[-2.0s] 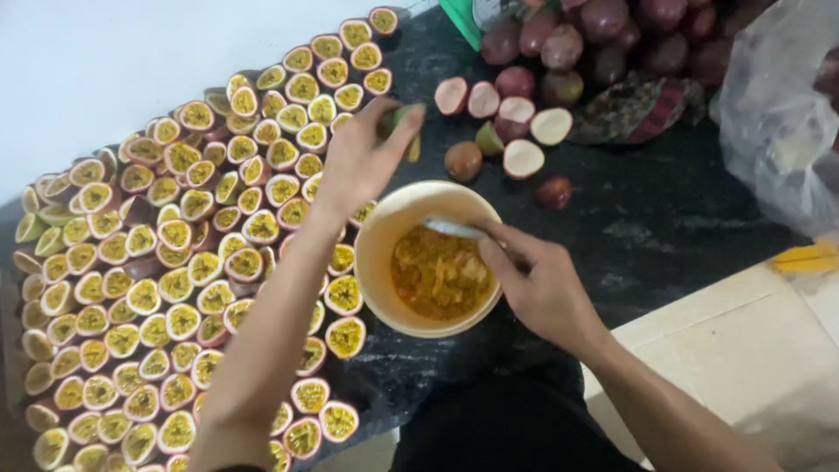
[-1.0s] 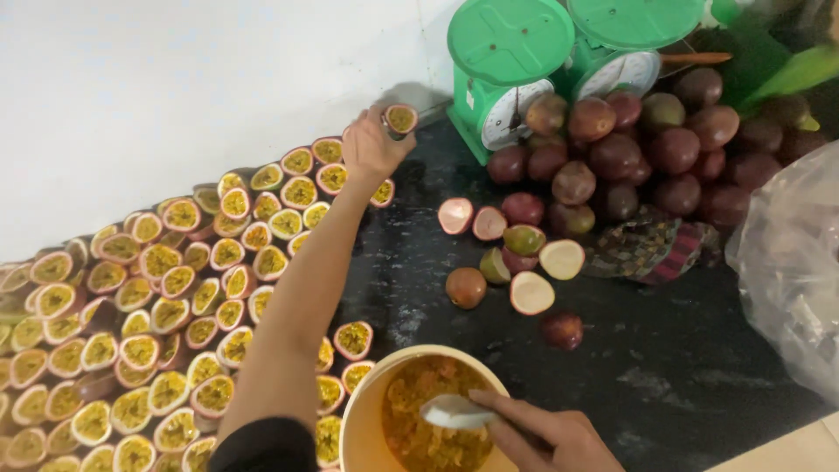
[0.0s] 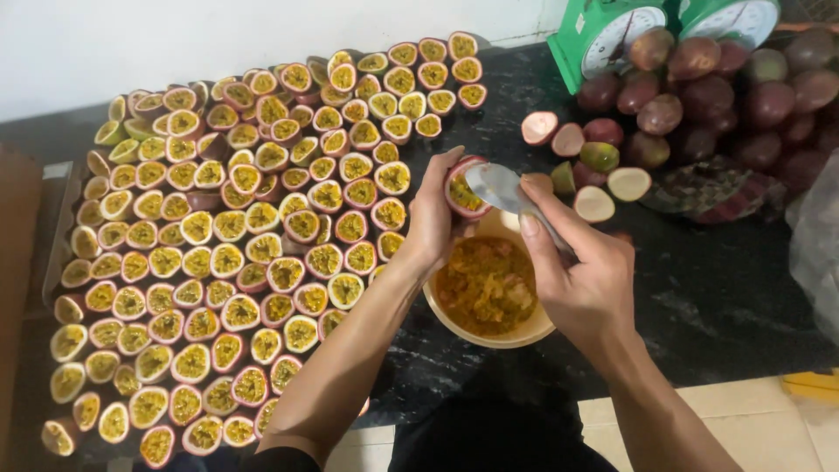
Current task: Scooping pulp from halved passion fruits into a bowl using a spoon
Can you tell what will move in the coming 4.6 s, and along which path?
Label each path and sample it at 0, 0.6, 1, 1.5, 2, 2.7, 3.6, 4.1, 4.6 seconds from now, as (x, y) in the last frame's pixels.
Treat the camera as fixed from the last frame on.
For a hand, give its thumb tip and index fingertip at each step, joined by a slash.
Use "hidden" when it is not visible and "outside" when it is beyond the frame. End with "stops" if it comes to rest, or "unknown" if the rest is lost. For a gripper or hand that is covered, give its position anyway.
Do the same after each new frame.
metal spoon: (505, 191) (505, 228) (524, 232) (536, 246) (539, 244) (602, 216) (567, 216) (557, 205) (516, 180)
purple passion fruit half: (467, 187) (477, 217) (478, 222) (498, 222) (507, 218) (574, 134) (587, 177) stops
purple passion fruit half: (472, 96) (472, 96) (472, 96) (472, 96) (472, 96) (472, 96) (472, 96) (475, 78) (462, 156)
left hand: (456, 148)/(480, 177) (484, 225)/(489, 202) (485, 196)/(469, 232) (508, 201)/(485, 224) (521, 199)/(519, 224) (598, 144)/(568, 150) (486, 119)/(459, 77) (471, 88)/(472, 88) (449, 119)/(489, 159)
right hand: (530, 222)/(529, 186) (524, 245)/(514, 213) (546, 252)/(538, 221) (559, 267)/(548, 230) (560, 263)/(554, 235) (626, 238)/(625, 219) (590, 237)/(579, 217) (583, 230)/(570, 210) (546, 208)/(539, 180)

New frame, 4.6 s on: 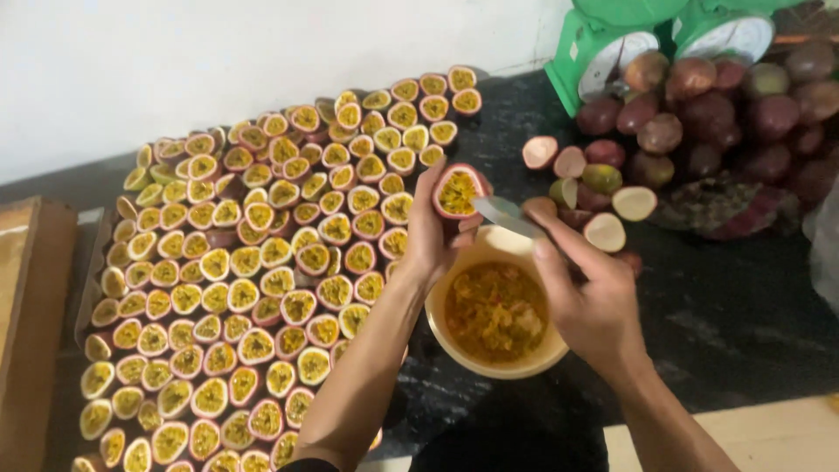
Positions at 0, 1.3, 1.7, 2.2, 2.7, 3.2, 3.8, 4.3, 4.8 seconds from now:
metal spoon: (509, 216) (523, 275) (533, 271) (537, 285) (548, 283) (542, 284) (542, 258) (592, 242) (580, 232)
purple passion fruit half: (459, 191) (493, 252) (502, 253) (509, 252) (510, 243) (505, 242) (502, 246) (560, 179) (574, 200)
left hand: (444, 158)/(485, 194) (499, 234)/(497, 263) (510, 239)/(511, 262) (529, 256)/(521, 250) (542, 247)/(523, 253) (513, 227)/(531, 242) (499, 230)/(528, 235) (582, 180)/(559, 169) (486, 114)/(449, 76)
right hand: (540, 242)/(531, 214) (537, 294)/(523, 265) (555, 290)/(543, 263) (566, 301)/(552, 279) (576, 302)/(568, 277) (575, 308)/(564, 282) (562, 289)/(553, 269) (607, 272)/(606, 260) (596, 255)/(587, 244)

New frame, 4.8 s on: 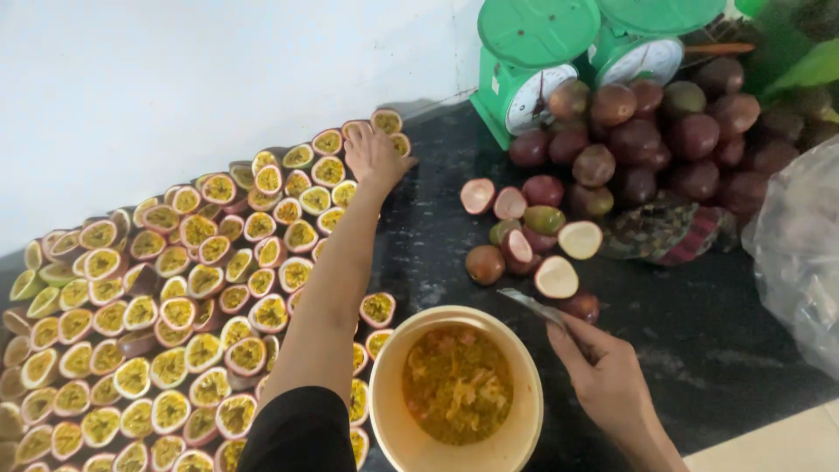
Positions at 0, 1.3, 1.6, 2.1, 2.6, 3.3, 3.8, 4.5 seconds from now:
metal spoon: (531, 304) (429, 387) (429, 389) (440, 390) (455, 405) (465, 402) (488, 406) (523, 377)
purple passion fruit half: (399, 146) (395, 366) (397, 363) (421, 374) (426, 375) (442, 388) (456, 374) (455, 374)
left hand: (418, 161)/(372, 127) (383, 304)/(403, 325) (389, 311)/(413, 330) (424, 330)/(441, 359) (432, 339)/(425, 387) (438, 364)/(430, 419) (457, 355)/(466, 372) (443, 367)/(468, 364)
right hand: (552, 332)/(541, 316) (466, 420)/(451, 369) (468, 423)/(456, 372) (471, 416)/(452, 371) (491, 424)/(469, 387) (497, 429)/(482, 384) (527, 424)/(514, 391) (533, 412)/(524, 372)

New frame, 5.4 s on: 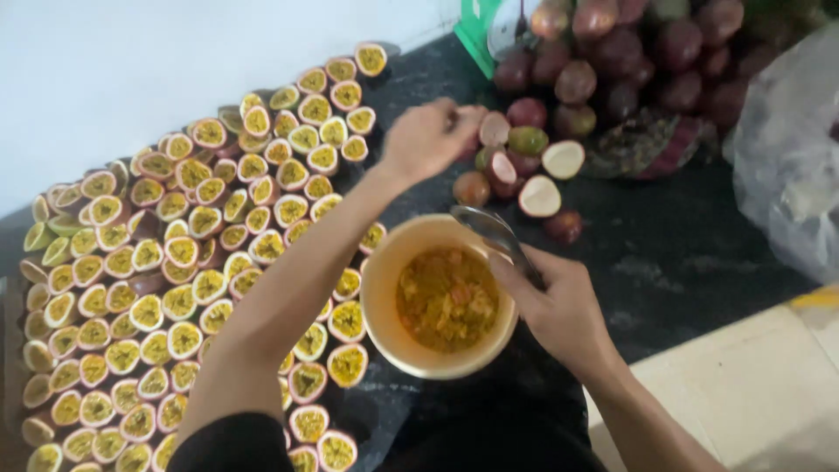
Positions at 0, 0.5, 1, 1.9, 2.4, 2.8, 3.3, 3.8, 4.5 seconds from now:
metal spoon: (493, 232) (494, 234) (478, 242) (469, 226) (421, 219) (431, 245) (437, 252) (451, 254) (461, 262)
purple passion fruit half: (463, 127) (498, 139) stops
purple passion fruit half: (371, 59) (371, 60) (373, 50) (356, 200) (402, 222) (419, 231) (419, 250) (424, 256) (424, 246)
left hand: (478, 114)/(456, 126) (384, 64)/(352, 56) (391, 58)/(360, 43) (302, 173)/(380, 189) (379, 187)/(409, 201) (426, 213)/(437, 220) (418, 225)/(401, 263) (422, 243)/(441, 254) (426, 255)/(448, 236)
right hand: (487, 262)/(492, 290) (492, 238)/(479, 224) (487, 237)/(480, 226) (486, 260)/(491, 312) (426, 257)/(415, 229) (437, 275)/(419, 246) (465, 282)/(451, 249) (486, 280)/(472, 247) (507, 286)/(488, 256)

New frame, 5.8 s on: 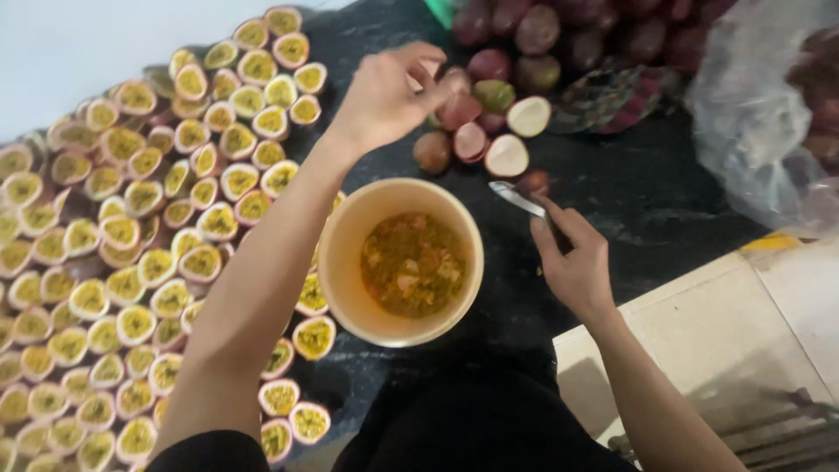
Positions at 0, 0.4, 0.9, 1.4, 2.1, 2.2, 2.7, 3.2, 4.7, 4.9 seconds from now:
metal spoon: (518, 199) (521, 177) (543, 195) (557, 193) (557, 193) (557, 193) (557, 193) (557, 193) (548, 194) (500, 189)
checkered cloth with red stripes: (616, 101) (616, 101) (616, 101) (616, 84) (815, 246) outside (761, 151) (624, 176) (602, 118) (602, 118)
purple passion fruit half: (426, 79) (449, 92) stops
purple passion fruit half: (313, 338) (313, 338) (313, 338) (313, 338) (313, 338) (313, 338) (313, 338) (313, 338) (264, 353) (243, 315)
left hand: (460, 79)/(445, 68) (283, 200)/(295, 186) (260, 192)/(352, 129) (311, 195)/(429, 94) (719, 217)/(773, 191) outside (817, 205)/(797, 158) (664, 241)/(646, 238) (270, 375)/(218, 343) (256, 346)/(200, 306)
right hand: (536, 221)/(534, 195) (541, 200)/(537, 168) (559, 227)/(561, 175) (624, 103)/(633, 89) (831, 251)/(807, 240) (822, 228)/(799, 219) (760, 181)/(756, 197) (651, 185)/(668, 147) (560, 224)/(557, 203) (501, 219)/(499, 222)

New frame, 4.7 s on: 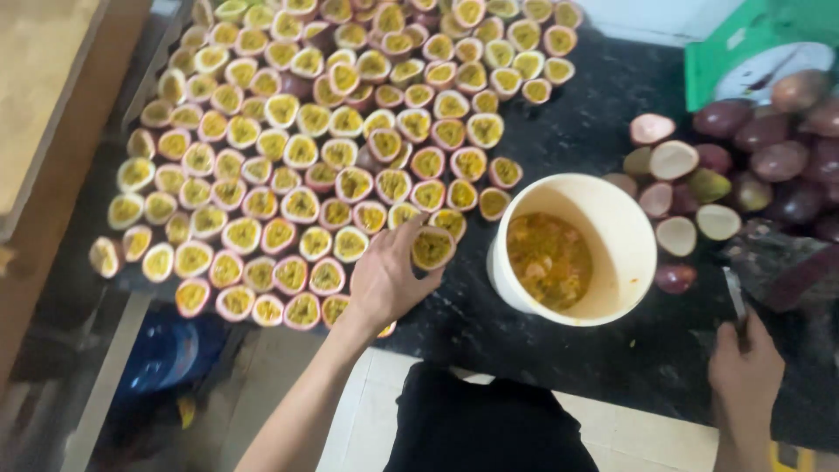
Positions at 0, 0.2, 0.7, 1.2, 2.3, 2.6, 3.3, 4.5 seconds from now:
metal spoon: (735, 295) (755, 260) (701, 206) (663, 191) (665, 246) (683, 219) (699, 223) (761, 236)
purple passion fruit half: (433, 248) (503, 207) (608, 163) (586, 183) (605, 218) (607, 209) (665, 209) (721, 191)
left hand: (440, 266)/(424, 214) (532, 234)/(511, 177) (578, 136)/(616, 143) (577, 124)/(623, 166) (618, 203)/(599, 218) (624, 176)/(627, 203) (680, 185)/(669, 207) (730, 115)/(714, 93)
right hand: (729, 325)/(730, 308) (732, 284)/(720, 285) (693, 239)/(690, 244) (690, 225)/(684, 180) (676, 257)/(655, 229) (688, 239)/(677, 210) (705, 236)/(690, 208) (786, 269)/(775, 243)

